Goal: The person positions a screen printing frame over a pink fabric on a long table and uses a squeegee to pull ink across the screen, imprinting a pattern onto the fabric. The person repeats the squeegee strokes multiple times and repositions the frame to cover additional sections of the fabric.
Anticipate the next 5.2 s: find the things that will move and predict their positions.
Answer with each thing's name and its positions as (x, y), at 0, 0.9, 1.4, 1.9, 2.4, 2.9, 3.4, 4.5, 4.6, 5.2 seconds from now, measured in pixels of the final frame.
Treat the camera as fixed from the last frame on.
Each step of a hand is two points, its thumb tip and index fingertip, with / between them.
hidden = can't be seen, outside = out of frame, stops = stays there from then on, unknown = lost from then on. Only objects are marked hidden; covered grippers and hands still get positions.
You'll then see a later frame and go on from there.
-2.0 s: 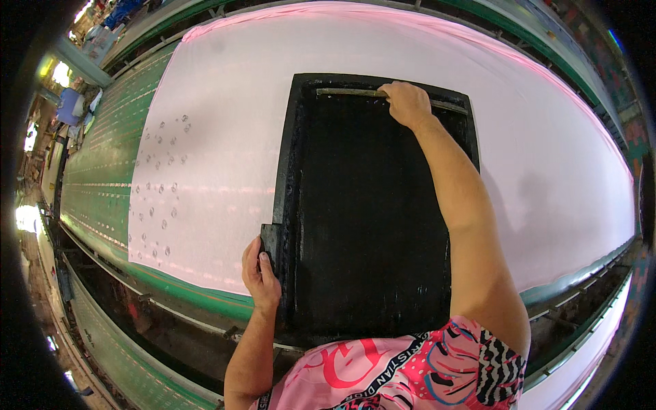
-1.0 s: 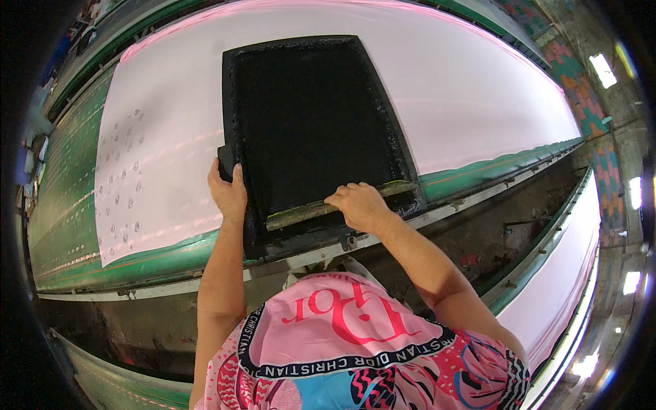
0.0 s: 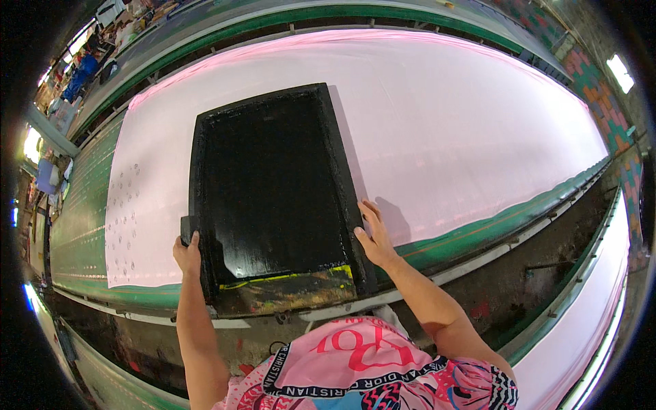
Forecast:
black screen printing frame: (272, 193) (296, 179) (423, 153) (469, 148) (461, 152) (466, 155) (472, 160) (459, 156) (459, 156) (463, 160)
wooden squeegee with yellow blade: (287, 290) (304, 288) (445, 237) (492, 231) (489, 231) (496, 220) (498, 229) (437, 95) (437, 95) (455, 127)
left hand: (195, 233)/(190, 238) (197, 229)/(195, 231) (328, 189)/(318, 188) (413, 191)/(401, 196) (419, 190)/(406, 195) (423, 186)/(407, 193) (423, 184)/(409, 175) (423, 203)/(408, 195) (423, 204)/(409, 195) (416, 194)/(403, 186)
right hand: (355, 227)/(359, 204) (387, 200)/(379, 189) (487, 167)/(479, 160) (528, 168)/(517, 163) (514, 205)/(512, 194) (506, 223)/(498, 215) (504, 233)/(495, 223) (444, 97)/(433, 91) (444, 97)/(433, 90) (460, 129)/(453, 125)

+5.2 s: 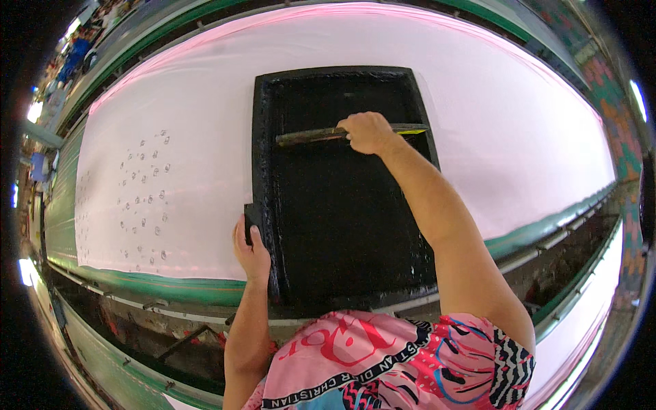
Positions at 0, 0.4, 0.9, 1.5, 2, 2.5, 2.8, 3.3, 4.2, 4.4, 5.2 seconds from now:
black screen printing frame: (346, 182) (349, 188) (351, 186) (356, 178) (353, 176) (383, 174) (459, 165) (518, 164) (513, 166) stops
wooden squeegee with yellow blade: (352, 133) (366, 237) (364, 275) (353, 283) (357, 292) (374, 283) (443, 253) (513, 240) (528, 234) (526, 227) (517, 180)
left hand: (253, 227)/(242, 216) (255, 217)/(245, 205) (264, 211)/(242, 203) (246, 216)/(235, 223) (248, 223)/(241, 227) (260, 214)/(254, 212) (350, 188)/(341, 184) (466, 191)/(456, 189) (477, 191)/(466, 191) (478, 186)/(466, 185) (477, 191)/(465, 183)
right hand: (351, 138)/(343, 132) (367, 242)/(355, 233) (353, 301)/(353, 278) (432, 222)/(438, 199) (445, 214)/(443, 202) (467, 198)/(461, 183) (517, 181)/(509, 169) (552, 184)/(546, 176) (538, 241)/(534, 234) (534, 232)/(527, 225) (522, 186)/(517, 175)

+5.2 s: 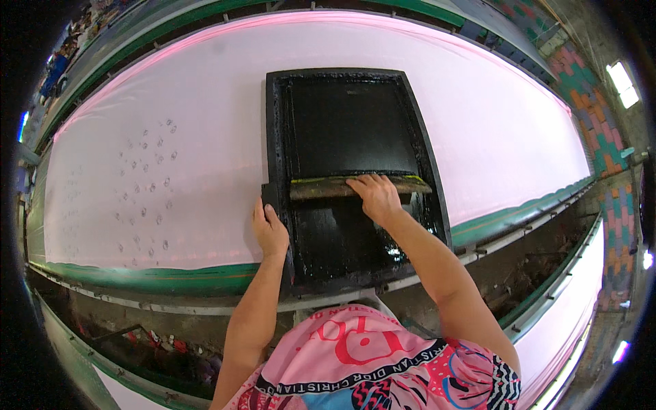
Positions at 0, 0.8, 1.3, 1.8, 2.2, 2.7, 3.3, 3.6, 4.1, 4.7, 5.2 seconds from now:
black screen printing frame: (354, 172) (346, 164) (350, 168) (355, 175) (356, 170) (361, 169) (356, 167) (363, 161) (416, 154) (493, 152) (502, 154)
wooden squeegee with yellow blade: (360, 187) (345, 81) (352, 119) (374, 227) (372, 257) (367, 264) (370, 270) (371, 267) (420, 244) (502, 223) (510, 220)
left hand: (268, 206)/(259, 196) (259, 223)/(252, 215) (259, 216)/(250, 209) (265, 201)/(254, 190) (275, 197)/(256, 194) (258, 201)/(246, 205) (260, 210)/(251, 214) (256, 208)/(248, 210) (304, 184)/(296, 184) (446, 177)/(439, 176) (463, 179)/(457, 178)
right hand: (365, 194)/(350, 180) (349, 85)/(337, 78) (353, 124)/(345, 118) (379, 232)/(366, 224) (367, 273)/(363, 254) (426, 217)/(433, 195) (446, 192)/(439, 182) (452, 187)/(438, 180) (482, 165)/(471, 158) (527, 169)/(519, 166) (527, 180)/(528, 172)

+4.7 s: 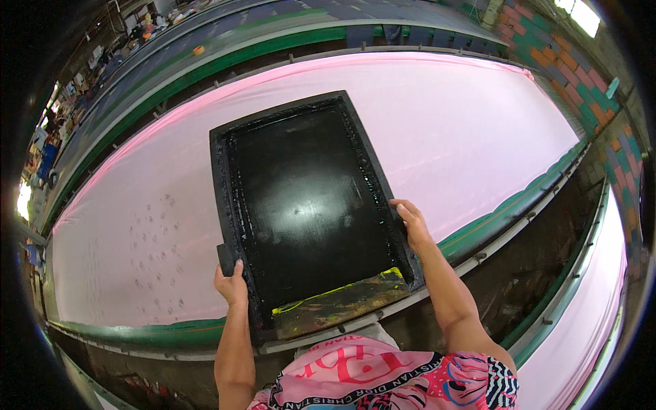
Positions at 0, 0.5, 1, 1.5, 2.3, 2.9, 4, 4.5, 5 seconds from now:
black screen printing frame: (310, 208) (334, 202) (335, 206) (340, 210) (332, 208) (327, 205) (336, 209) (330, 203) (334, 201)
wooden squeegee with yellow blade: (340, 303) (367, 294) (367, 284) (372, 285) (318, 161) (312, 131) (366, 277) (365, 285) (361, 292)
left hand: (238, 261)/(232, 261) (263, 258)/(256, 258) (268, 253)/(259, 255) (259, 233)/(256, 237) (249, 241)/(248, 239) (246, 243)/(244, 239) (250, 223)/(248, 229) (255, 247)/(246, 255) (252, 257)/(244, 263)
right hand: (397, 206)/(389, 203) (411, 219)/(414, 205) (384, 290)/(370, 282) (381, 292)/(363, 281) (322, 166)/(310, 160) (316, 133)/(306, 130) (367, 285)/(359, 276) (377, 309)/(367, 290) (408, 215)/(410, 192)

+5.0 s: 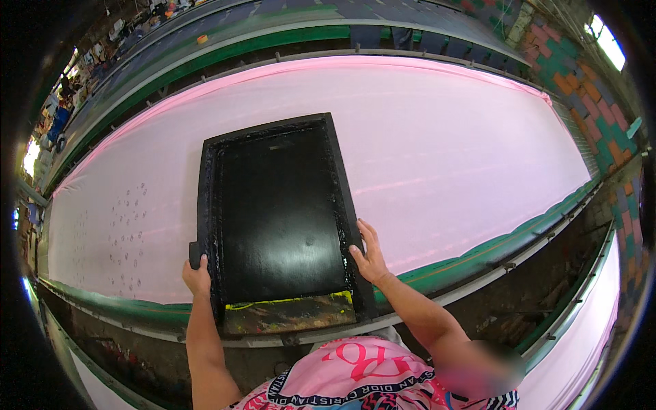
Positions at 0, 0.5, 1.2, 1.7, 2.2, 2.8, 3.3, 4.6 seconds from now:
black screen printing frame: (280, 218) (282, 215) (376, 181) (454, 178) (465, 180) (460, 186) (469, 189) (450, 184)
wooden squeegee with yellow blade: (290, 314) (292, 317) (386, 274) (473, 260) (485, 258) (490, 249) (491, 254) (436, 117)
left hand: (203, 257)/(197, 261) (204, 260)/(199, 263) (271, 220)/(266, 223) (386, 221)/(378, 224) (408, 221)/(400, 223) (411, 216)/(400, 222) (414, 212)/(399, 206) (404, 238)/(394, 228)
right hand: (352, 247)/(360, 222) (374, 236)/(365, 229) (455, 189)/(443, 181) (510, 188)/(500, 184) (509, 202)/(507, 191) (501, 256)/(494, 248) (497, 257)/(487, 249) (439, 120)/(429, 114)

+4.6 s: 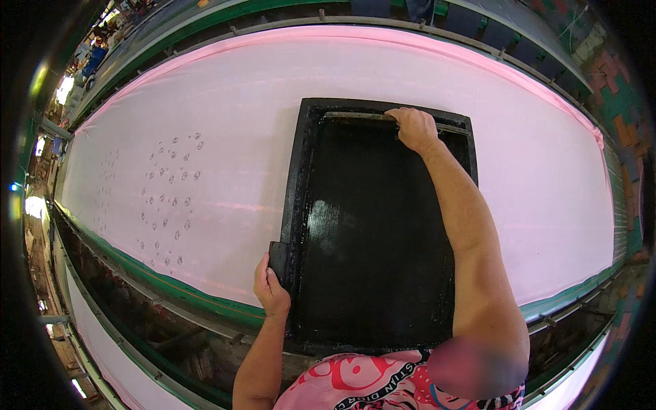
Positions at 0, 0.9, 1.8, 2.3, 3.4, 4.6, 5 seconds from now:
black screen printing frame: (377, 220) (384, 232) (378, 213) (388, 227) (486, 226) (542, 229) (548, 235)
wooden squeegee with yellow blade: (398, 120) (386, 287) (377, 336) (370, 333) (473, 322) (544, 309) (547, 307)
left hand: (268, 269)/(266, 254) (282, 245)/(271, 230) (275, 235)/(264, 236) (269, 240)/(258, 240) (366, 232)/(358, 227) (506, 257)/(499, 258) (510, 257)/(502, 257)
right hand: (401, 125)/(388, 114) (386, 291)/(377, 281) (398, 345)/(399, 331) (453, 277)/(466, 255) (545, 253)/(541, 236) (564, 284)/(570, 273) (548, 317)/(549, 308)

